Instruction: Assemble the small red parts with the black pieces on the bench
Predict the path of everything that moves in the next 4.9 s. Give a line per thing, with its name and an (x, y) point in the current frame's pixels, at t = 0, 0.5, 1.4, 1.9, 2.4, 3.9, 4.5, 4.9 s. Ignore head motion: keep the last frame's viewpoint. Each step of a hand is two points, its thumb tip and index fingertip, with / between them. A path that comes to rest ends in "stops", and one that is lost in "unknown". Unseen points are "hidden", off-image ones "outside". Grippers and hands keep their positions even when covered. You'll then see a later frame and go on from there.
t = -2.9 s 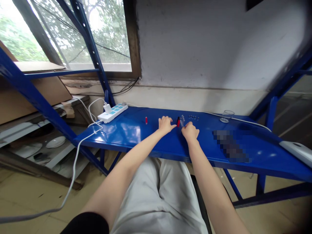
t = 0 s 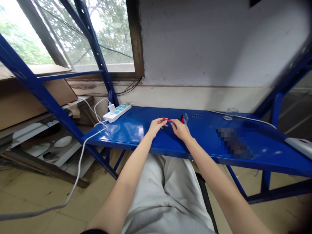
small red part: (166, 120) (169, 121) (180, 124) (181, 123) (179, 120) (178, 120) (178, 122) (176, 119)
small clear tube: (170, 121) (176, 121) (184, 126) hidden hidden hidden hidden hidden
left hand: (167, 121)/(167, 119) (172, 123)/(171, 123) (181, 127)/(179, 124) (179, 125)/(181, 124) (176, 119)/(176, 119) (177, 119)/(176, 119) (178, 120)/(177, 120) (178, 121)/(177, 122)
right hand: (172, 124)/(170, 121) (179, 124)/(179, 123) (184, 127)/(185, 128) (185, 127)/(185, 128) (183, 124)/(183, 125) (181, 127)/(181, 127) (180, 124)/(180, 125) (178, 123)/(179, 125)

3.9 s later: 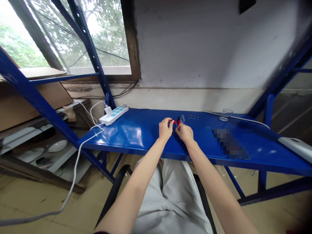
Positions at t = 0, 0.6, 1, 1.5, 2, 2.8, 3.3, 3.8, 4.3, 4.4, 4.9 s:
small red part: (175, 122) (175, 124) (173, 121) (173, 122) (157, 120) (147, 120) stops
small clear tube: hidden hidden hidden (176, 126) hidden hidden hidden (148, 123) stops
left hand: (173, 121)/(173, 121) (174, 122)/(174, 122) (174, 122)/(173, 124) (176, 125)/(175, 127) (159, 123)/(158, 124) (149, 124)/(147, 125) (163, 122)/(162, 114) (178, 128)/(181, 121) (175, 126)/(176, 126) (174, 125)/(175, 125) (172, 123)/(173, 122)
right hand: (177, 129)/(178, 129) (176, 126)/(177, 127) (175, 125)/(176, 127) (176, 126)/(176, 128) (174, 126)/(172, 127) (187, 122)/(186, 121) (184, 128)/(185, 127) (184, 127)/(184, 126) (183, 127)/(184, 126) (183, 127)/(184, 126) (180, 127)/(180, 128)

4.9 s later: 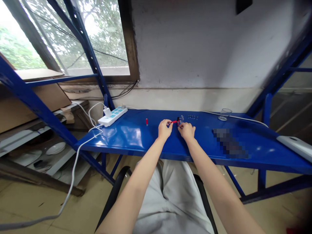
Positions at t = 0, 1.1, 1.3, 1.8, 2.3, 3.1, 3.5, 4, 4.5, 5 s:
small red part: (174, 122) (176, 122) (177, 124) (175, 125) (154, 119) (150, 121) (150, 121) (151, 121) (152, 123) (152, 126)
small clear tube: (180, 123) (178, 127) (174, 126) (164, 124) (154, 122) (150, 125) stops
left hand: (172, 123)/(172, 123) (174, 124)/(177, 117) (174, 125)/(178, 121) (174, 125)/(176, 124) (154, 117)/(154, 117) (150, 120)/(150, 120) (149, 120)/(150, 120) (150, 120)/(150, 119) (166, 123)/(171, 118) (177, 125)/(180, 120)

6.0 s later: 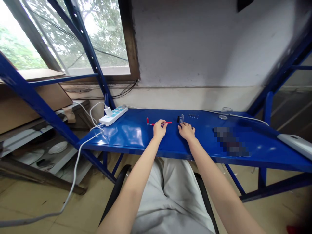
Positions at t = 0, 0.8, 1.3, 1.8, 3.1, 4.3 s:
small red part: (168, 123) (168, 123) (166, 121) (171, 123) (161, 120) (160, 120)
small clear tube: (181, 122) (173, 123) (172, 123) (174, 123) (161, 123) (159, 124)
left hand: (166, 123)/(166, 123) (165, 124)/(166, 123) (162, 122)/(164, 120) (168, 124)/(170, 121) (160, 118)/(162, 119) (157, 119)/(160, 119)

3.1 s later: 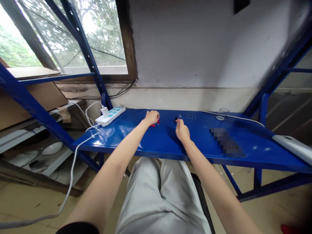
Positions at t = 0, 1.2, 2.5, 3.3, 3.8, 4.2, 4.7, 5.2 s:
small black piece: hidden hidden (178, 123) (166, 123) (164, 122) (164, 122) (166, 123) (166, 121)
small clear tube: hidden hidden hidden hidden (179, 119) (178, 119) (173, 121) (173, 121)
left hand: (157, 118)/(159, 120) (154, 120)/(158, 120) (175, 125)/(178, 117) (167, 124)/(167, 123) (165, 124)/(165, 123) stops
right hand: (178, 123)/(176, 121) (178, 123)/(177, 122) (182, 128)/(179, 125) (176, 126)/(176, 123) (175, 125)/(177, 122) (176, 126)/(176, 123) (178, 121)/(176, 120) (178, 120)/(177, 121)

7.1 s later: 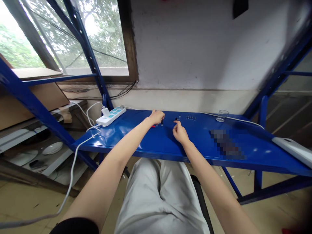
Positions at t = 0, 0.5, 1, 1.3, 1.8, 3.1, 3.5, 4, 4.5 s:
small black piece: (176, 119) (176, 119) (176, 119) (176, 119) (176, 119) (173, 118) (170, 124) (167, 125) (167, 124)
left hand: (159, 120)/(162, 121) (156, 120)/(160, 121) (156, 120)/(160, 121) (157, 120)/(160, 121) (161, 119)/(164, 118) (167, 127)/(169, 122) (168, 128)/(171, 122) (164, 126)/(165, 124) (164, 125)/(164, 123)
right hand: (175, 129)/(173, 122) (175, 129)/(173, 122) (175, 129)/(173, 122) (175, 129)/(173, 122) (176, 129)/(174, 122) (173, 120)/(174, 121) (171, 125)/(171, 126) stops

